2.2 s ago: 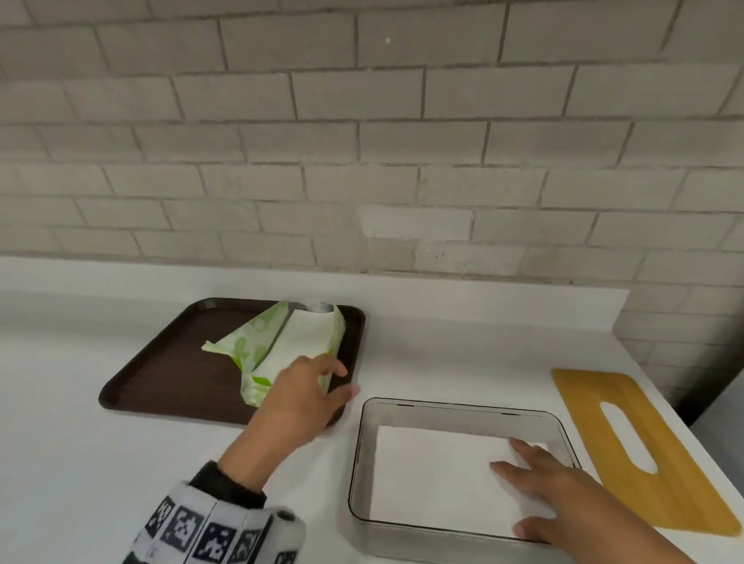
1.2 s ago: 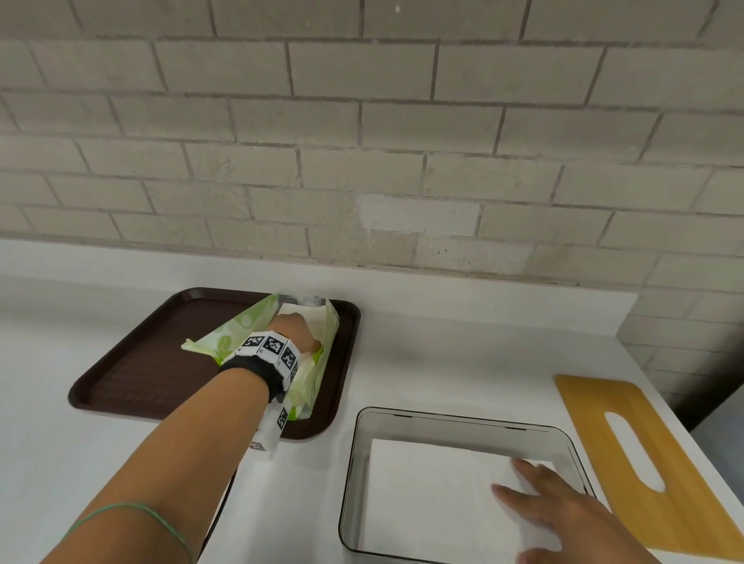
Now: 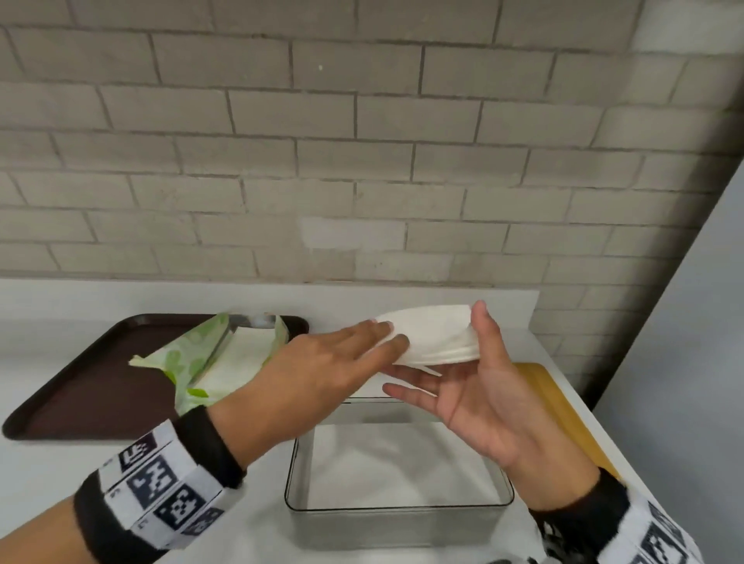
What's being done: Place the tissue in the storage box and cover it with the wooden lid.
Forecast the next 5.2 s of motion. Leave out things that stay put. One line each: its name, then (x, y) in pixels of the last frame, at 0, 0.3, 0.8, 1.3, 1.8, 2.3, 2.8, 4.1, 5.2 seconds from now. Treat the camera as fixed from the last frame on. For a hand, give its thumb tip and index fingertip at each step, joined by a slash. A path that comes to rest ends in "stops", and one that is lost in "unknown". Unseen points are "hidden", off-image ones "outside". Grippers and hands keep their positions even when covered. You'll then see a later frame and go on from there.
stack of white tissues: (418, 335) (429, 381) (462, 382) (430, 438) (422, 416) (412, 451) (398, 450) (401, 459) (407, 471)
left hand: (355, 353)/(396, 338) (378, 369)/(410, 363) (301, 316)/(347, 320) (331, 436)/(336, 394) (343, 419)/(331, 385) (354, 446)/(365, 387) (368, 475)/(371, 406) (359, 422)/(355, 408) (368, 481)/(368, 460)
right hand: (462, 296)/(403, 320) (465, 350)/(447, 345) (476, 373)/(468, 341) (458, 437)/(457, 397) (470, 411)/(473, 381) (446, 438)/(435, 377) (432, 463)/(420, 410) (449, 431)/(448, 410) (444, 480)/(440, 460)

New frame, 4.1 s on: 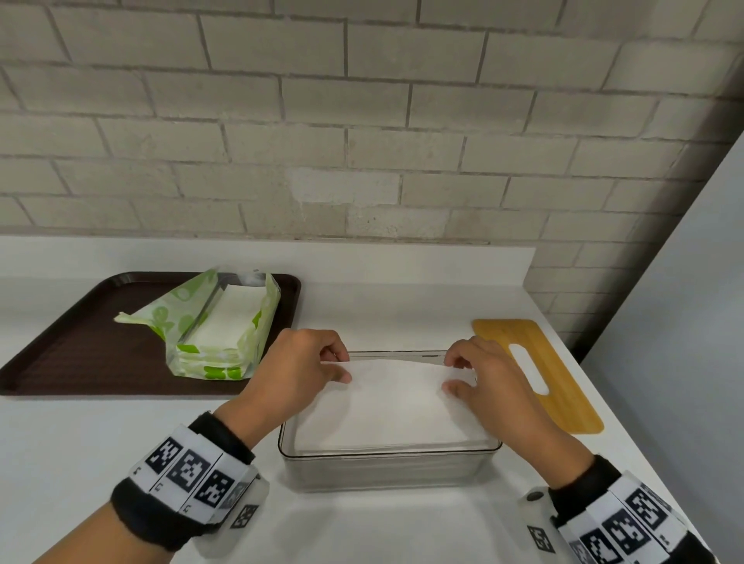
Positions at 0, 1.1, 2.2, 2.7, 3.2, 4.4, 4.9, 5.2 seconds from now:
wooden lid with slot: (537, 372) (537, 372) (537, 372) (521, 362) (494, 277) (387, 391) (389, 388) (387, 402)
stack of white tissues: (392, 405) (395, 409) (392, 409) (390, 403) (389, 404) (383, 382) (380, 382) (381, 395)
left hand: (352, 375)/(347, 362) (360, 430)/(361, 411) (327, 376)/(335, 371) (329, 364)/(335, 373) (325, 365)/(331, 375) (394, 381)/(401, 360) (369, 368)/(355, 375) (361, 381)/(353, 389)
right hand: (440, 383)/(441, 363) (435, 428)/(431, 410) (505, 345)/(502, 350) (504, 387)/(515, 367) (484, 343)/(478, 301) (414, 445)/(383, 393) (405, 451)/(384, 397) (395, 464)/(377, 403)

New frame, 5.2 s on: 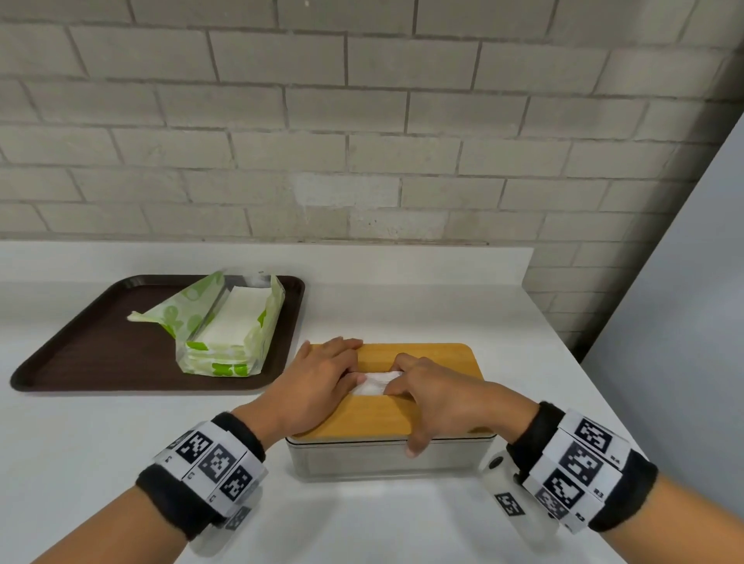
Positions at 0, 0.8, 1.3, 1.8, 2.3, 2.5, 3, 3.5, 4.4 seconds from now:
clear plastic storage box: (389, 448) (389, 448) (389, 448) (389, 448) (389, 448) (389, 448) (389, 448) (389, 448) (393, 297)
wooden lid with slot: (387, 391) (389, 393) (386, 393) (391, 399) (391, 399) (391, 399) (391, 399) (391, 399) (391, 270)
stack of white tissues: (375, 384) (375, 384) (375, 384) (390, 373) (392, 366) (388, 364) (390, 357) (390, 355) (394, 246)
left hand: (363, 374)/(355, 382) (362, 370)/(350, 392) (362, 375)/(358, 386) (378, 364)/(366, 368) (364, 353)/(346, 357) (348, 366)/(322, 363) (330, 327)/(321, 338) (311, 435)/(297, 368) (352, 306)/(343, 277)
right hand: (396, 451)/(379, 395) (388, 435)/(375, 395) (420, 395)/(401, 358) (404, 371)/(414, 365) (432, 342)/(445, 357) (435, 373)/(433, 343) (456, 322)/(449, 308) (492, 380)/(479, 384) (436, 271)/(435, 284)

